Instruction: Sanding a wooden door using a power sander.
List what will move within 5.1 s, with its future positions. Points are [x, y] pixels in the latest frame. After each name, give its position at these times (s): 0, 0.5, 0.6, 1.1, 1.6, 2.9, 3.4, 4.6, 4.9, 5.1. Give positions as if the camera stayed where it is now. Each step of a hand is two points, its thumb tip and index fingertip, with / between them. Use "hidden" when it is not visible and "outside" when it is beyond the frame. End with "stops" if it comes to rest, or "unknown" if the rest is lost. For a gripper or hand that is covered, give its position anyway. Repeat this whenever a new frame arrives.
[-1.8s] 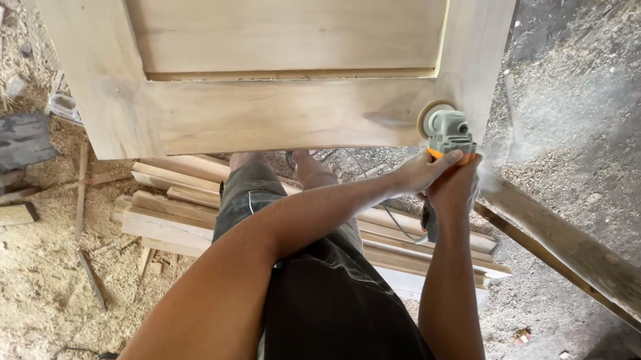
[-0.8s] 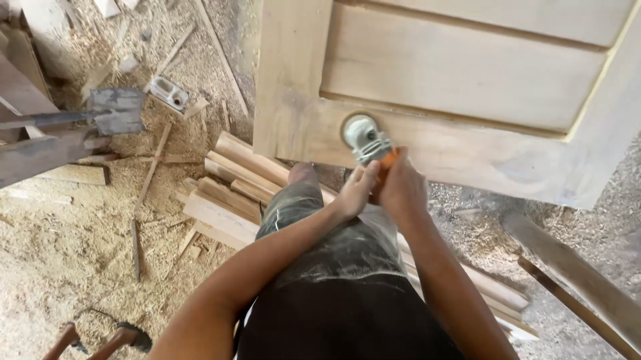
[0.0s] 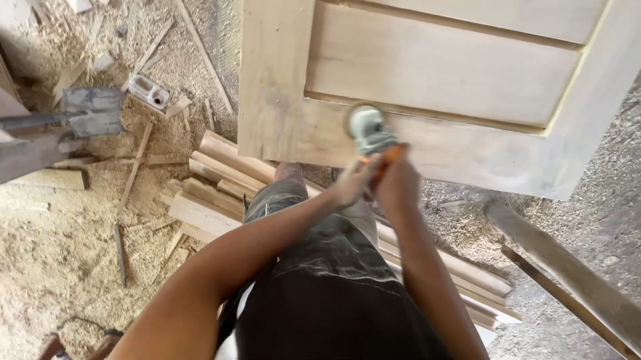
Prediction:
orange and gray power sander: [382, 152] [405, 152] [440, 162] [550, 184] [450, 177] [181, 177] [182, 318] [471, 198] [508, 216] [541, 220]
black power cord: [525, 259] [525, 259] [525, 259] [525, 259] [525, 259] [12, 71] [110, 57] [343, 220] [346, 227] [355, 228]
left hand: [377, 154]/[381, 168] [396, 156]/[406, 165] [434, 163]/[437, 172] [565, 187]/[546, 188] [455, 182]/[446, 188] [64, 73]/[122, 88] [146, 39]/[123, 37] [247, 196]/[231, 187] [269, 215]/[258, 204] [283, 216]/[268, 207]
right hand: [374, 158]/[395, 153] [400, 164]/[422, 151] [433, 175]/[457, 162] [535, 189]/[560, 191] [428, 191]/[458, 187] [207, 191]/[219, 162] [187, 345]/[225, 320] [453, 207]/[481, 200] [488, 221]/[515, 217] [520, 220]/[544, 219]

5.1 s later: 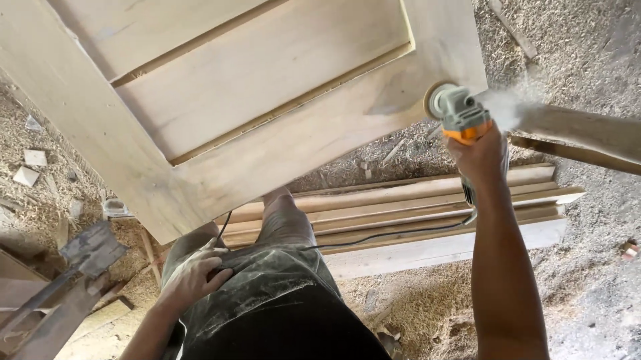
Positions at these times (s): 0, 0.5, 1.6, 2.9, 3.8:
orange and gray power sander: [466, 127] [413, 136] [432, 97] [313, 181] [135, 181]
black power cord: [285, 250] [282, 246] [292, 241] [172, 251] outside
left hand: [230, 272]/[214, 271] [236, 270]/[221, 273] [241, 266]/[231, 265] [122, 267]/[118, 263] outside
right hand: [446, 140]/[469, 123] [400, 159]/[423, 132] [416, 121]/[441, 99] [297, 194]/[321, 182] [110, 181]/[146, 183]

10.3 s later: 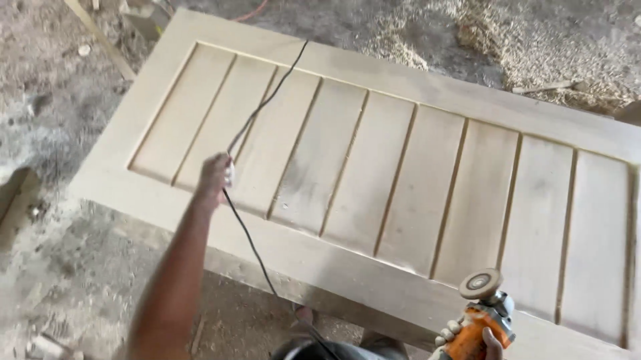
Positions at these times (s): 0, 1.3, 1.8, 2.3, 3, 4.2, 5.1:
orange and gray power sander: [481, 325] [421, 295] [520, 331] outside [457, 300] [421, 328] [417, 333]
black power cord: [228, 195] [345, 275] [443, 283] [459, 317] [347, 261] stops
left hand: [227, 155]/[229, 162] [337, 229]/[336, 245] [425, 290]/[421, 310] [439, 328]/[434, 349] [299, 297]/[292, 279] [298, 277]/[296, 275] [296, 278]/[296, 276]
right hand: [488, 333]/[462, 317] [411, 306]/[433, 300] [509, 341]/[531, 337] outside [443, 308]/[469, 305] [408, 335]/[434, 329] [406, 343]/[430, 338]

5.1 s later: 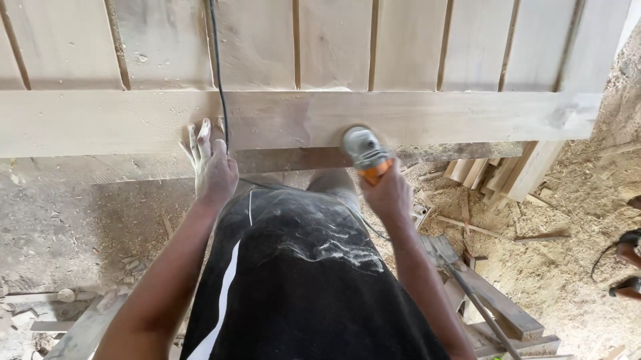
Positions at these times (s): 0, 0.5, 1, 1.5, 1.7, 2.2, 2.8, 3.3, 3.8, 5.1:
orange and gray power sander: [372, 165] [455, 159] [364, 168] [462, 166] [478, 161] [368, 147] [461, 135] [363, 127] [442, 126] [382, 123]
left hand: [225, 155]/[223, 153] [238, 154]/[231, 145] [235, 155]/[231, 151] [269, 148]/[264, 145] [270, 149]/[267, 142] [271, 144]/[264, 143] [269, 146]/[264, 143] stops
right hand: [363, 179]/[385, 165] [434, 163]/[462, 162] [355, 183]/[378, 171] [442, 172]/[469, 171] [462, 162]/[489, 167] [359, 164]/[381, 149] [443, 142]/[474, 139] [353, 146]/[376, 129] [425, 137]/[452, 131] [371, 141]/[396, 127]

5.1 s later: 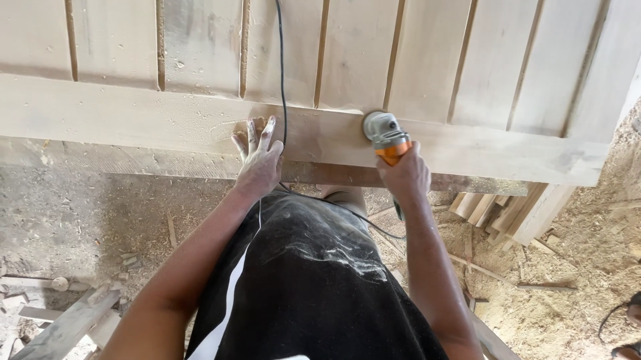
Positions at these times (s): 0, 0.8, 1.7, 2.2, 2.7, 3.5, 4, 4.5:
orange and gray power sander: [392, 146] [509, 165] [407, 176] [483, 176] [368, 156] [409, 195] [439, 180] [375, 165]
right hand: [379, 162]/[405, 151] [490, 167]/[512, 171] [393, 187]/[420, 177] [466, 181]/[490, 184] [361, 169]/[387, 159] [396, 205]/[420, 198] [423, 185]/[451, 181] [367, 181]/[389, 168]

